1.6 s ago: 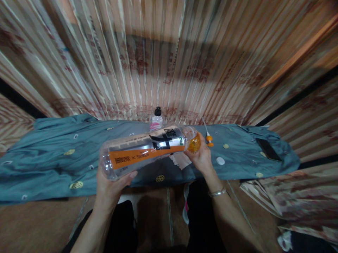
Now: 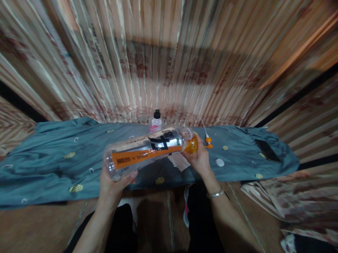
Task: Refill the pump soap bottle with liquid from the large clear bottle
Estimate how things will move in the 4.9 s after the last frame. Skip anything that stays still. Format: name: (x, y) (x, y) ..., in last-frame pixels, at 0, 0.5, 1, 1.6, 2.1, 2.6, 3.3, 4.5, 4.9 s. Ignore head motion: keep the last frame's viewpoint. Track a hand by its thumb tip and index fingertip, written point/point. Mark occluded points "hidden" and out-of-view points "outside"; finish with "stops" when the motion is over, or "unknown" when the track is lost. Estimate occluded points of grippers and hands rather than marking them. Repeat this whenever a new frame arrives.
left hand: (138, 170)/(123, 158) (137, 170)/(128, 160) (134, 168)/(124, 156) (132, 169)/(118, 155) (128, 169)/(116, 157) (134, 168)/(119, 155) (131, 171)/(116, 154) (131, 173)/(114, 151) (132, 173)/(112, 149)

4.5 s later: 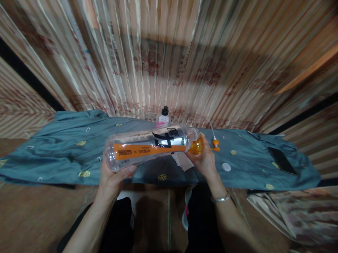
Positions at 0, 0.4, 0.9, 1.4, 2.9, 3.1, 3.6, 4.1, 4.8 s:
left hand: (135, 164)/(121, 142) (136, 164)/(119, 140) (134, 163)/(122, 146) (134, 163)/(119, 148) (136, 163)/(121, 147) (136, 163)/(121, 148) (136, 163)/(124, 145) stops

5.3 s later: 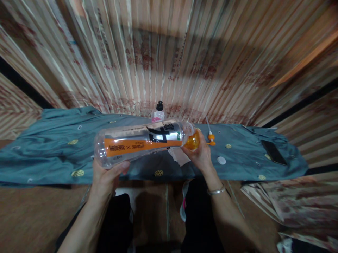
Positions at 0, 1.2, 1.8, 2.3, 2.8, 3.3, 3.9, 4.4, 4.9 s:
left hand: (130, 160)/(118, 142) (130, 161)/(116, 144) (132, 160)/(120, 145) (132, 159)/(121, 144) (134, 159)/(122, 146) (133, 160)/(122, 148) (133, 160)/(122, 144) (133, 159)/(121, 148) (134, 161)/(123, 151)

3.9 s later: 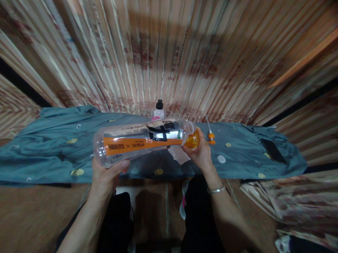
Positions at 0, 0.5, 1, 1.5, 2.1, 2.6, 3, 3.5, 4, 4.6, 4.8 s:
left hand: (133, 159)/(121, 143) (133, 158)/(121, 147) (134, 160)/(123, 150) (133, 158)/(120, 147) (132, 158)/(120, 149) (133, 158)/(121, 149) (134, 158)/(122, 149) (133, 159)/(122, 149) (134, 160)/(122, 148) (135, 160)/(122, 147) (135, 160)/(123, 149)

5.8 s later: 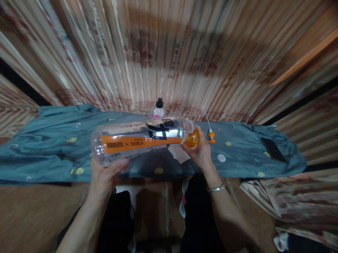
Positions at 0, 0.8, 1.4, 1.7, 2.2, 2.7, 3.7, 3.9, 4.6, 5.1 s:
left hand: (132, 157)/(118, 144) (131, 158)/(118, 145) (131, 157)/(119, 145) (131, 157)/(118, 144) (133, 158)/(118, 145) (133, 159)/(121, 145) (129, 158)/(115, 140) (130, 157)/(117, 141) (132, 156)/(117, 140) (130, 157)/(114, 138)

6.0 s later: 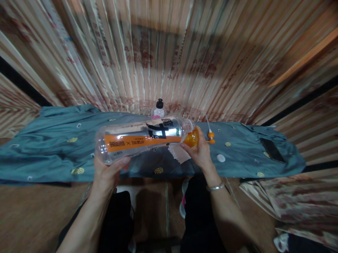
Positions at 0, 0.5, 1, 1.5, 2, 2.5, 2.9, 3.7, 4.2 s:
left hand: (129, 157)/(115, 137) (134, 158)/(120, 142) (135, 158)/(121, 143) (135, 157)/(120, 143) (133, 156)/(117, 142) (134, 156)/(120, 143) (132, 156)/(116, 142) (134, 156)/(120, 143) (135, 156)/(122, 144)

